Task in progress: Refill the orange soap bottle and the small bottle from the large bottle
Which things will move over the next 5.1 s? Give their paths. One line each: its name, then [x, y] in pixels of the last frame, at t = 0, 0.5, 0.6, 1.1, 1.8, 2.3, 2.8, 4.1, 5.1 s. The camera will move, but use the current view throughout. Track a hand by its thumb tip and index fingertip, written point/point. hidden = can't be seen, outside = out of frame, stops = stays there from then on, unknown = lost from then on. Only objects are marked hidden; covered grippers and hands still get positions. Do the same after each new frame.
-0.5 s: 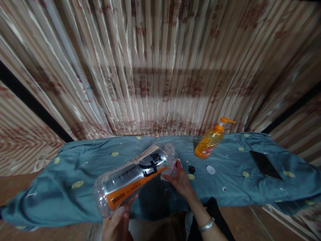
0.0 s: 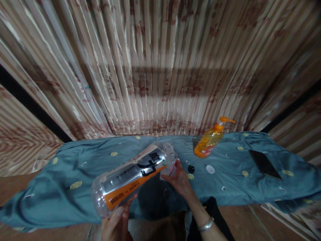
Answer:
left hand: [121, 201]/[115, 189] [119, 200]/[111, 184] [118, 200]/[110, 184] [120, 199]/[111, 184] [119, 198]/[110, 186] [117, 198]/[110, 186] [115, 198]/[109, 183] [120, 197]/[116, 189] [118, 203]/[114, 190]

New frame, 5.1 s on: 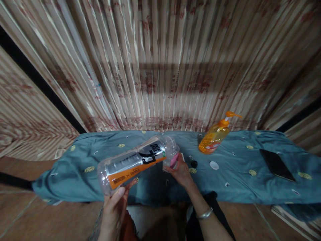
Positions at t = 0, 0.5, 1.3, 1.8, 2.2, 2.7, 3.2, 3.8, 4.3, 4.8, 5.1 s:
left hand: [123, 183]/[120, 174] [125, 184]/[120, 170] [125, 186]/[117, 166] [126, 185]/[116, 161] [127, 184]/[117, 161] [127, 184]/[119, 162] [126, 184]/[120, 162] [127, 184]/[117, 160] [127, 184]/[118, 161] [128, 184]/[116, 161] [127, 183]/[115, 160]
right hand: [165, 167]/[173, 156] [165, 165]/[173, 156] [165, 166]/[173, 153] [165, 166]/[174, 152] [165, 165]/[174, 152] [165, 165]/[174, 152] [165, 166]/[176, 150] [165, 165]/[174, 153] stops

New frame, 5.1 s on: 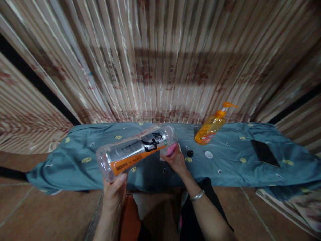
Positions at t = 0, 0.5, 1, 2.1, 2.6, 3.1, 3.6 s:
left hand: [125, 170]/[112, 150] [125, 168]/[113, 151] [123, 168]/[114, 152] [125, 167]/[118, 160] [125, 166]/[116, 158] [124, 166]/[117, 160] [124, 163]/[118, 155]

